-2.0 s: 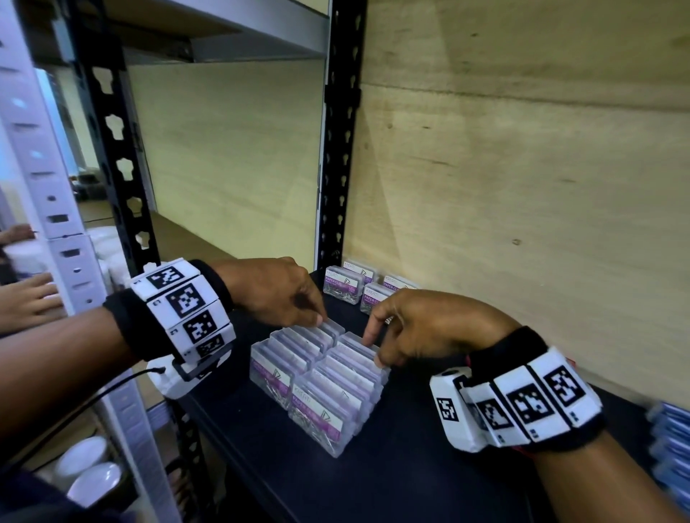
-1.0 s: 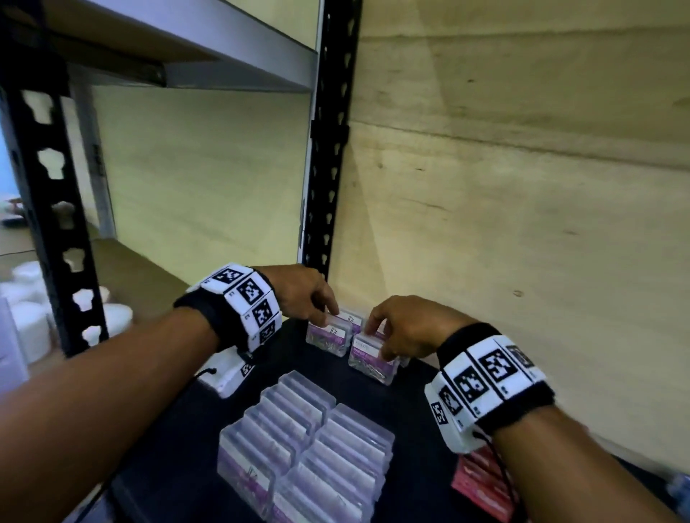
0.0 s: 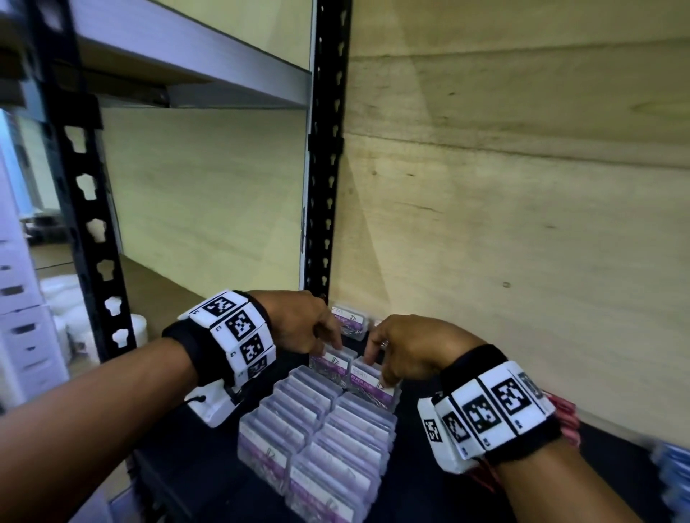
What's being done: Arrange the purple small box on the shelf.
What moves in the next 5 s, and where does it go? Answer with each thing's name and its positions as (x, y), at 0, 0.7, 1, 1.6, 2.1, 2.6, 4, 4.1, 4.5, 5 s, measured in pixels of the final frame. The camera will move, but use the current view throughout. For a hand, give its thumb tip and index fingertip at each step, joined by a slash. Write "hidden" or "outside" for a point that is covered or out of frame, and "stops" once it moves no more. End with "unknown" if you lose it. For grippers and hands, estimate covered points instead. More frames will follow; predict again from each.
clear paper clip box with purple label: (332, 363) (329, 372) (322, 378) (327, 372) stops
clear paper clip box with purple label: (372, 385) (374, 392) (374, 400) (377, 396) stops
clear paper clip box with purple label: (348, 321) (348, 321) (348, 321) (348, 321) (350, 322) (351, 325) (342, 365) (342, 367) (342, 368) hidden
clear paper clip box with purple label: (393, 334) (393, 334) (393, 334) (393, 334) (393, 337) (392, 337) (385, 381) stops
left hand: (327, 351)/(344, 347) (321, 360)/(340, 359) (321, 366)/(338, 369) (337, 356)/(339, 357) (347, 307)/(352, 299) (349, 315)/(359, 307) (334, 365)/(348, 356) (334, 367)/(348, 358) (334, 371)/(348, 361) (380, 364)/(375, 362)
right hand: (381, 381)/(363, 362) (384, 392)/(365, 373) (383, 404)/(364, 385) (393, 372)/(379, 360) (400, 332)/(392, 317) (402, 330)/(396, 319) (400, 377)/(376, 367) (400, 378)/(375, 370) (398, 377)/(374, 373) (437, 396)/(420, 381)

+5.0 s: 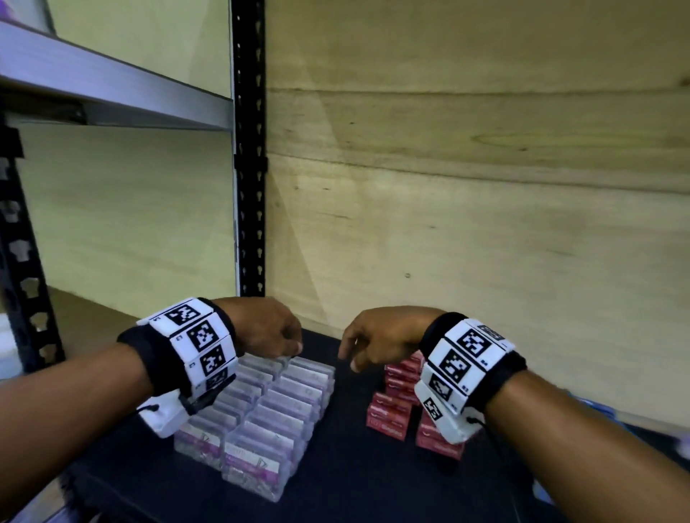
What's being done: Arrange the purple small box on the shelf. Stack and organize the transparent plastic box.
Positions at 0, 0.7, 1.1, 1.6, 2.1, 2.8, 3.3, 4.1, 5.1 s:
small red staples box: (387, 423) (390, 425) (393, 427) (367, 451) (365, 498) outside outside outside outside
small red staples box: (439, 443) (440, 443) (443, 445) (436, 449) outside outside outside outside outside
left hand: (305, 349)/(303, 350) (386, 420)/(403, 401) (384, 423)/(398, 411) (366, 443)/(380, 437) (368, 500)/(387, 482) outside outside outside (410, 414)/(404, 401)
right hand: (352, 369)/(340, 360) (462, 446)/(459, 436) (464, 443)/(463, 434) (457, 462)/(457, 451) outside outside outside outside (468, 412)/(467, 410)

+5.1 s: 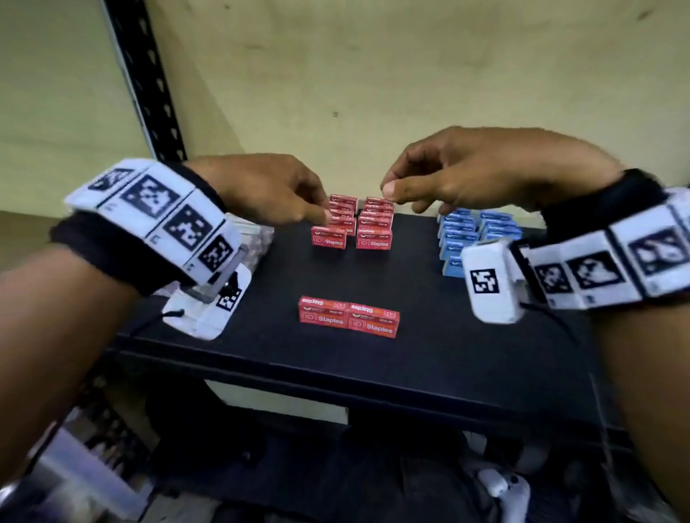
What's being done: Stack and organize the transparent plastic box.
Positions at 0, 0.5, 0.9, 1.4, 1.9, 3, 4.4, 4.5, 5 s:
small red staples box: (329, 237) (329, 239) (327, 240) (323, 255) (310, 288) (325, 300) stops
small red staples box: (374, 239) (375, 240) (372, 242) (372, 245) (383, 291) (380, 307) (374, 309) stops
left hand: (335, 214)/(331, 212) (324, 222)/(327, 217) (316, 234)/(327, 223) (313, 248)/(321, 244) (298, 288)/(310, 282) (320, 327)/(338, 301) (328, 212)/(334, 204) (324, 215)/(329, 206) (328, 217)/(328, 213)
right hand: (378, 188)/(380, 195) (380, 229)/(382, 223) (385, 237)/(386, 228) (386, 241)/(390, 238) (395, 287)/(396, 286) (376, 339)/(367, 309) (394, 222)/(394, 217) (391, 225)/(394, 220) (385, 226)/(387, 220)

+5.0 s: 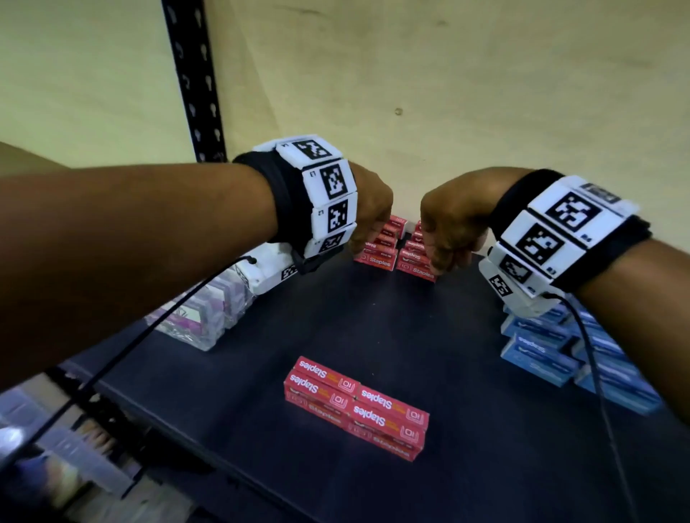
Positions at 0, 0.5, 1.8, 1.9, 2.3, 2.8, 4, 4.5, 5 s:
small red staples box: (375, 258) (356, 294) (320, 359) (324, 360) (331, 362) (332, 362) hidden hidden (331, 361)
small red staples box: (416, 267) (410, 307) (412, 406) (408, 404) (395, 395) (394, 393) hidden hidden (395, 389)
small red staples box: (383, 242) (383, 242) (383, 242) (383, 242) (383, 242) (383, 242) (378, 244) (362, 271) (343, 304)
small red staples box: (415, 249) (415, 249) (415, 249) (415, 249) (415, 249) (415, 249) (422, 258) (418, 274) (409, 324)
left hand: (363, 241)/(365, 234) (341, 285)/(350, 276) (287, 361)/(328, 356) (291, 363)/(332, 356) (304, 371)/(340, 364) (296, 368)/(344, 360) (360, 234)/(373, 226) unknown
right hand: (434, 267)/(439, 257) (435, 314)/(432, 308) (446, 433)/(407, 397) (442, 432)/(403, 397) (424, 426)/(392, 396) (435, 429)/(390, 392) (451, 253)/(450, 253) (446, 268)/(444, 263) (428, 330)/(433, 326)

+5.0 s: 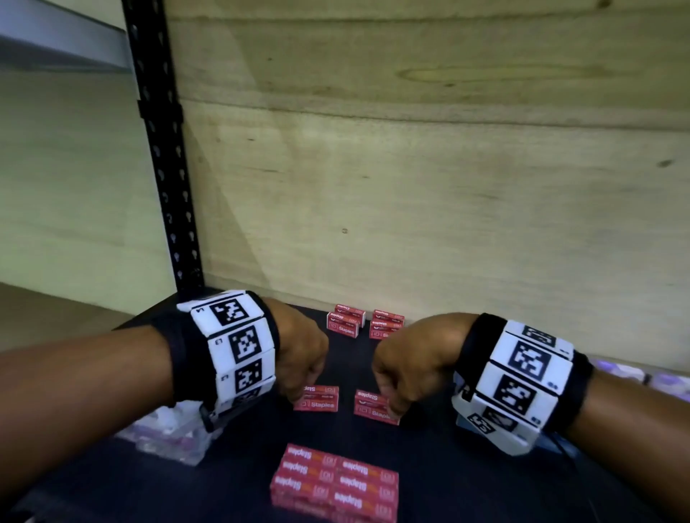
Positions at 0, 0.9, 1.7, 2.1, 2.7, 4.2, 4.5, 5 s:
small red staples box: (317, 399) (299, 444) (317, 445) stops
small red staples box: (376, 408) (383, 467) (371, 460) stops
small red staples box: (343, 325) (343, 325) (343, 325) (343, 325) (343, 325) (339, 335) (330, 362) (308, 417)
small red staples box: (384, 331) (384, 331) (384, 331) (384, 331) (384, 331) (382, 342) (381, 373) (379, 427)
left hand: (297, 396)/(298, 388) (274, 445)/(299, 441) (299, 450)/(319, 443) (296, 451)/(328, 444) (274, 431)/(322, 420) (330, 320)/(333, 320) (318, 345)/(324, 345) (295, 405)/(299, 400)
right hand: (392, 411)/(396, 406) (418, 487)/(391, 461) (398, 486)/(380, 469) (400, 490)/(378, 471) (410, 478)/(382, 449) (391, 334)/(388, 328) (389, 366)/(384, 360) (383, 427)/(384, 416)

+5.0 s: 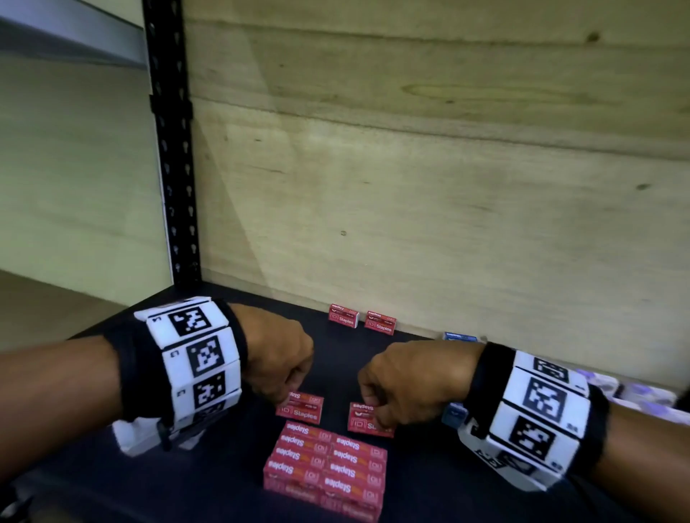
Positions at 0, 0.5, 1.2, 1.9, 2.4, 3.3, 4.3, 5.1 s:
small red staples box: (301, 408) (295, 423) (309, 422) stops
small red staples box: (369, 421) (372, 438) (365, 439) stops
small red staples box: (343, 316) (343, 316) (343, 316) (343, 316) (343, 316) (344, 316) (295, 408) (309, 412)
small red staples box: (379, 322) (379, 322) (379, 322) (379, 322) (379, 322) (380, 321) (369, 422) (363, 424)
left hand: (289, 395)/(293, 392) (272, 411)/(285, 417) (285, 427)/(314, 424) (283, 424)/(322, 418) (325, 358)/(331, 350) (334, 307)/(342, 306) (292, 409)/(293, 400) (293, 408)/(321, 409)
right hand: (373, 420)/(374, 409) (387, 459)/(375, 437) (387, 451)/(369, 436) (389, 448)/(365, 435) (384, 374)/(378, 363) (395, 323)/(406, 317) (378, 438)/(384, 421) (382, 443)/(365, 427)

